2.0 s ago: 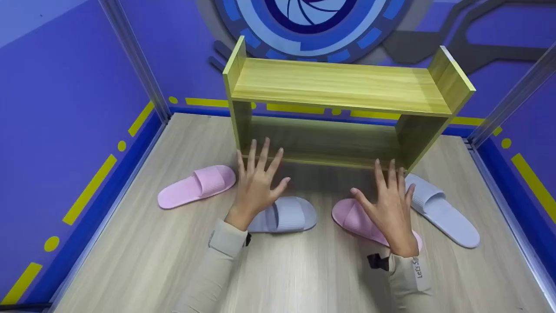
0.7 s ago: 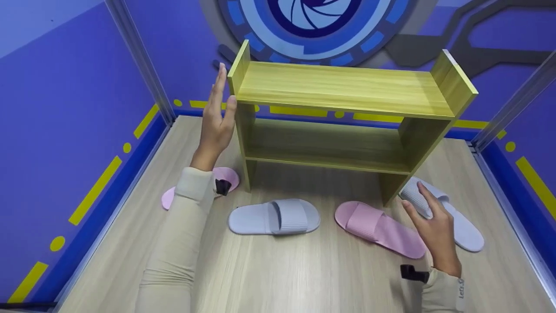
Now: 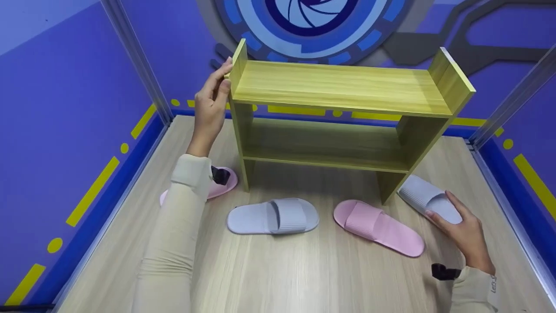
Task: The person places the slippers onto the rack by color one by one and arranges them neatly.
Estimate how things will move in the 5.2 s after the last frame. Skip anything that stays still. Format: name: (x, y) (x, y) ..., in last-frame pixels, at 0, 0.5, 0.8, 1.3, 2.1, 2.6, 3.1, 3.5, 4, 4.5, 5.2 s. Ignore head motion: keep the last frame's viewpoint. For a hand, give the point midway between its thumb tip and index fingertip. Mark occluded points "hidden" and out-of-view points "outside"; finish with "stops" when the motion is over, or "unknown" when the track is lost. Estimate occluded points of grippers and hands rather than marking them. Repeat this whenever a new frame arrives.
light grey-blue slipper: (440, 210) (440, 210) (440, 210) (440, 210) (440, 210) (438, 209) (443, 211) (445, 216) (449, 219) (455, 222) (455, 224)
right hand: (442, 204) (455, 212) (458, 217) (461, 223) (458, 227) (459, 227) (468, 230) (475, 232) (481, 235) (489, 235) (490, 235)

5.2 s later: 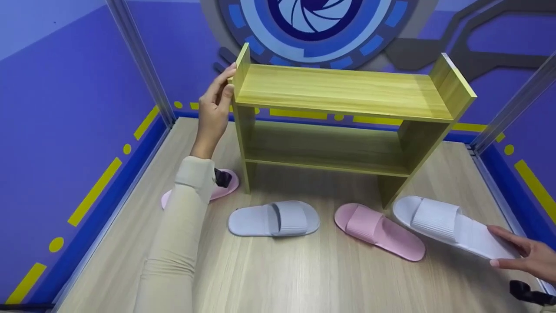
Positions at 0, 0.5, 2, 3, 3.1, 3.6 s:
light grey-blue slipper: (456, 229) (447, 224) (411, 192) (401, 167) (401, 165) (401, 150)
right hand: (491, 241) (480, 237) (447, 205) (443, 186) (443, 185) (447, 178)

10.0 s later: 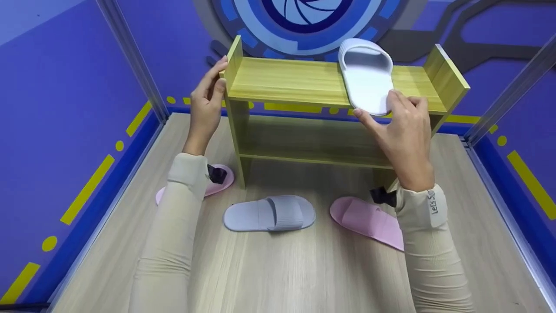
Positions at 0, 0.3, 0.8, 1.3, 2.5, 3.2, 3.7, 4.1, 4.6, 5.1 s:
light grey-blue slipper: (269, 214) (269, 214) (269, 214) (269, 214) (269, 214) (270, 214) (270, 213) (269, 213) (268, 209) (272, 200)
left hand: (230, 76) (230, 76) (228, 97) (234, 144) (247, 212) (246, 219) (246, 219) (245, 218) (244, 213) (246, 204)
right hand: (373, 114) (382, 100) (433, 84) (456, 81) (461, 87) stops

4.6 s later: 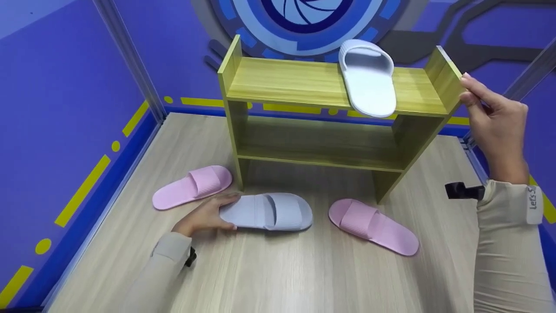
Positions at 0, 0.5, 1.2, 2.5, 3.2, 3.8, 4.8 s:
light grey-blue slipper: (266, 212) (271, 203) (279, 183) (283, 151) (281, 132) (283, 120) (283, 101)
left hand: (241, 215) (244, 206) (247, 189) (243, 161) (239, 145) (240, 137) (246, 124)

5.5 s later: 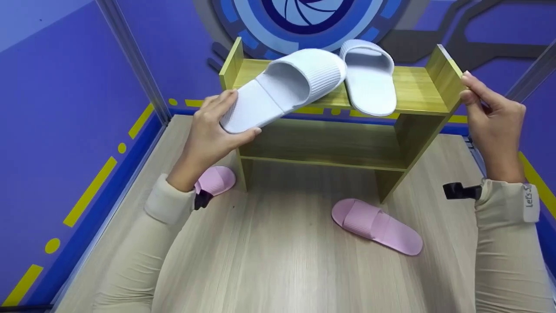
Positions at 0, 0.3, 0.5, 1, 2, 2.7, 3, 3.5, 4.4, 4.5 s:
light grey-blue slipper: (281, 92) (282, 91) (283, 92) (280, 94) (282, 94) (283, 86) (290, 84) (298, 81) (304, 82) (304, 82)
left hand: (253, 114) (254, 112) (257, 112) (255, 115) (256, 116) (265, 107) (280, 108) (291, 103) (292, 112) (293, 111)

